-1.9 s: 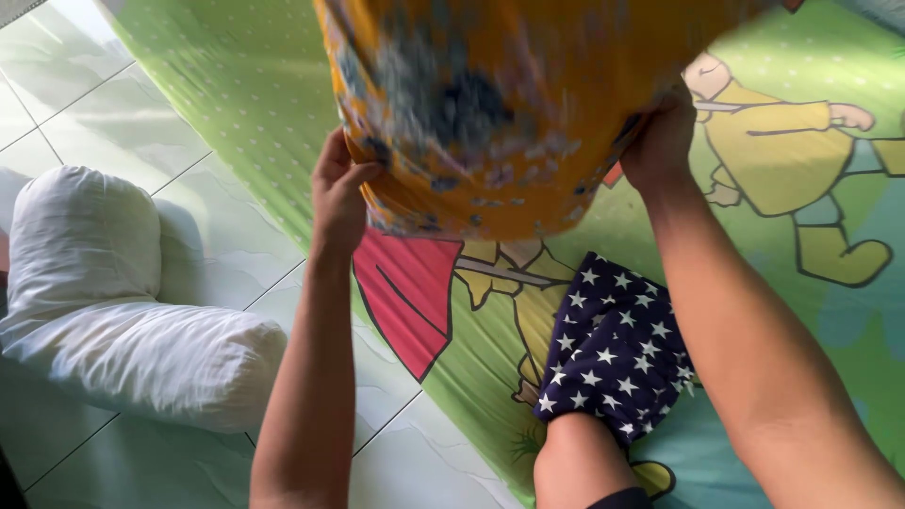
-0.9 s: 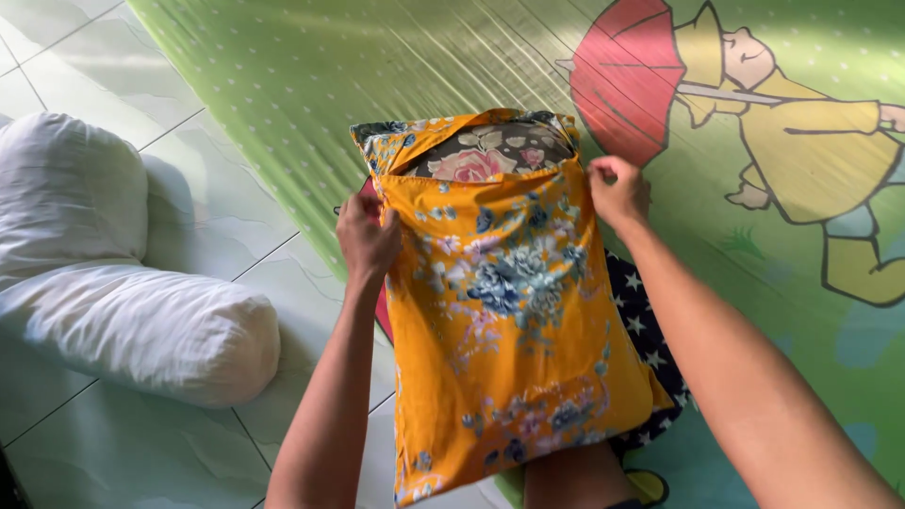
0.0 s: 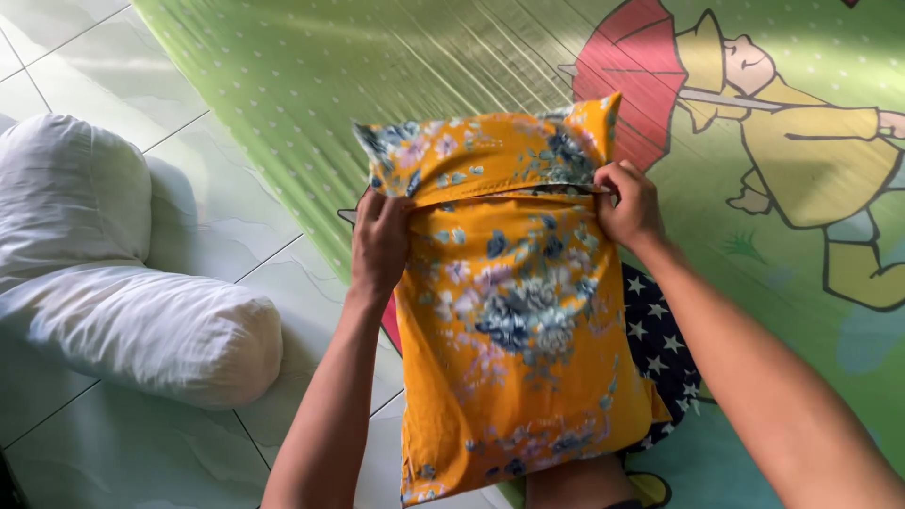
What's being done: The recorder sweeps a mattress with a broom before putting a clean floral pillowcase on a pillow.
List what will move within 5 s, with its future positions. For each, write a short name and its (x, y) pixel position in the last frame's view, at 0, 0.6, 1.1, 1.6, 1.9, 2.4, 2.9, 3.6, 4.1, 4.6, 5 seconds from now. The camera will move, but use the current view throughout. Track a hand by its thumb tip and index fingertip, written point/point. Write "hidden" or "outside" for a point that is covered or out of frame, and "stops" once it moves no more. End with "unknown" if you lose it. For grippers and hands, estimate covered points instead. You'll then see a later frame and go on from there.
pillow in orange floral pillowcase: (509, 297) (508, 298) (506, 311) (484, 114) (504, 86) (483, 228) (482, 227) (481, 234) (467, 219) stops
left hand: (403, 206)/(403, 199) (392, 213)/(394, 199) (380, 211)/(384, 212) (312, 27)/(324, 27) (297, 134)/(297, 99) (377, 155)/(370, 142) (463, 112)/(447, 91) (391, 163)/(378, 175) (363, 248)/(360, 269) (304, 117)/(304, 126) (327, 149)/(313, 161)
right hand: (607, 181)/(606, 175) (603, 186)/(612, 179) (608, 173)/(595, 170) (643, 75)/(625, 80) (638, 164)/(628, 182) (571, 136)/(582, 105) (480, 104)/(490, 68) (549, 171)/(548, 186) (462, 127)/(463, 125) (480, 106)/(484, 111) (492, 111)/(490, 99)

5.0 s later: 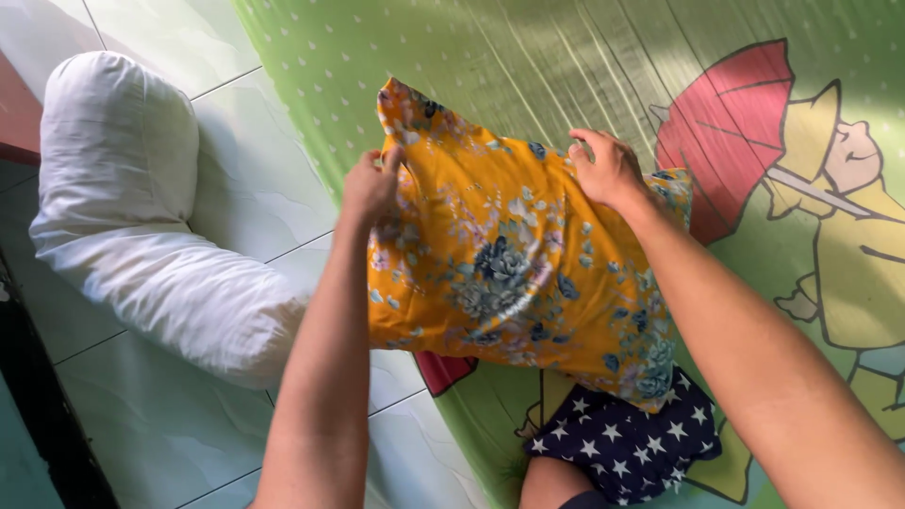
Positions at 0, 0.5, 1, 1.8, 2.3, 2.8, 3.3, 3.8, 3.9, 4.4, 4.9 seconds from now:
pillow in orange floral pillowcase: (523, 252) (511, 238) (520, 258) (521, 260) (540, 221) (531, 213) (531, 209) (545, 206) (544, 207) (555, 210) (528, 214)
left hand: (394, 149)/(375, 152) (367, 139)/(362, 142) (410, 155)/(377, 140) (385, 144)/(382, 160) (405, 122)/(382, 107) (422, 192)/(375, 161) (499, 197)/(481, 152) (439, 156)/(399, 120) (448, 171)/(420, 135) (435, 192)/(409, 163) (487, 181)/(454, 136)
right hand: (575, 148)/(576, 132) (541, 119)/(543, 108) (566, 160)/(581, 174) (702, 192)/(693, 194) (698, 144)/(721, 135) (667, 204)/(694, 184) (588, 212)/(612, 173) (594, 159)/(607, 129) (493, 151)/(496, 107) (428, 155)/(436, 115) (588, 187)/(612, 152)

